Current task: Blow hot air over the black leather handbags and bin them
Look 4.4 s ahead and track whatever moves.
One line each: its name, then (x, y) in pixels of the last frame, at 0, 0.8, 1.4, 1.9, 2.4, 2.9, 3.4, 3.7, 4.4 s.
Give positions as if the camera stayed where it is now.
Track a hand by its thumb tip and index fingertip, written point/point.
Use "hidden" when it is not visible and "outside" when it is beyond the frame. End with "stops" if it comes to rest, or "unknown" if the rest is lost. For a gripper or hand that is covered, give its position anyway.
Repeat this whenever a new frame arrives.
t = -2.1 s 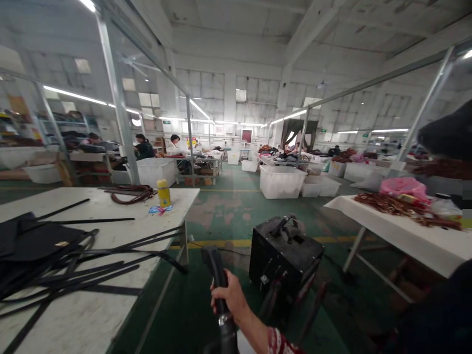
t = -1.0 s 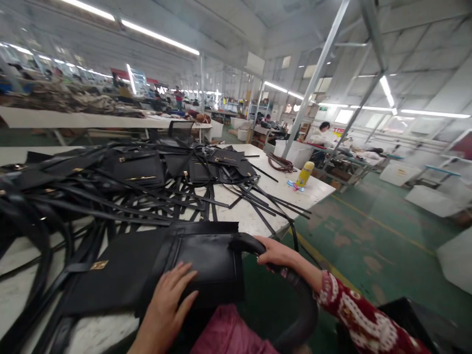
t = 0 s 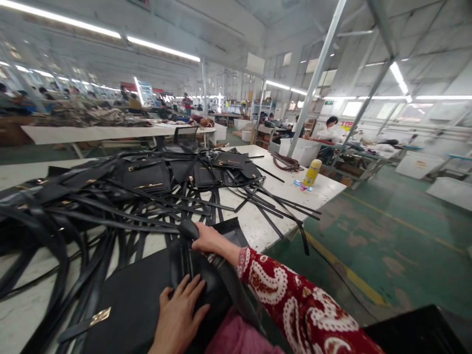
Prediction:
black hot air nozzle with hose: (195, 234) (189, 239) (180, 238) (249, 236) (280, 245) (255, 271) (252, 275) (249, 249) (244, 266)
black leather handbag panel with gold clasp: (168, 293) (168, 295) (168, 299) (177, 277) (194, 259) (197, 251) (193, 252) (192, 252) (184, 251)
left hand: (201, 297)/(201, 275) (172, 253)/(172, 245) (174, 253)/(172, 245) (170, 233)/(165, 232) (219, 250)/(221, 252) (213, 272)/(223, 257) (211, 270)/(222, 253) (213, 271)/(221, 251) (202, 262)/(204, 264)
right hand: (195, 250)/(192, 234) (194, 256)/(185, 239) (186, 256)/(179, 238) (253, 255)/(246, 230) (283, 267)/(281, 236) (271, 300)/(252, 267) (265, 301)/(248, 263) (257, 275)/(248, 242) (261, 293)/(243, 259)

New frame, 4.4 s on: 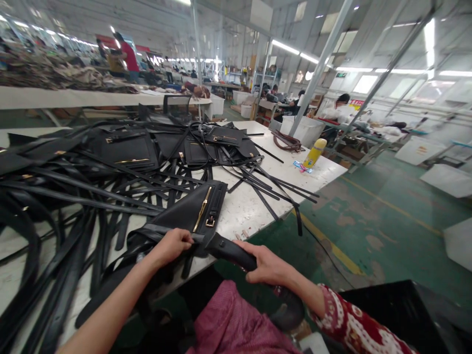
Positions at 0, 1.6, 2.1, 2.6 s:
black hot air nozzle with hose: (233, 253) (243, 237) (258, 233) (223, 282)
black leather handbag panel with gold clasp: (166, 236) (155, 256) (189, 256) (193, 275)
left hand: (189, 246)/(192, 247) (155, 213)/(162, 210) (160, 271)/(135, 260) (167, 273)/(166, 278)
right hand: (251, 280)/(233, 245) (253, 266)/(245, 227) (270, 268)/(261, 226) (247, 314)/(222, 265)

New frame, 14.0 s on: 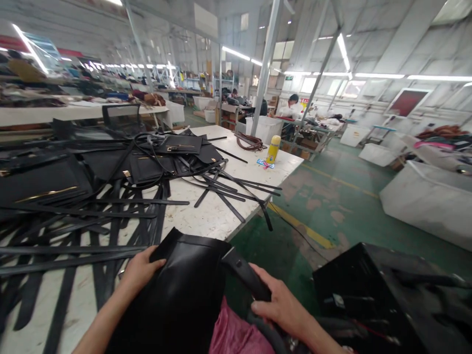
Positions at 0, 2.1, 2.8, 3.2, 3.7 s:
black hot air nozzle with hose: (249, 277) hidden hidden (246, 274) (227, 246)
black leather handbag panel with gold clasp: (177, 295) hidden hidden (163, 320) (161, 314)

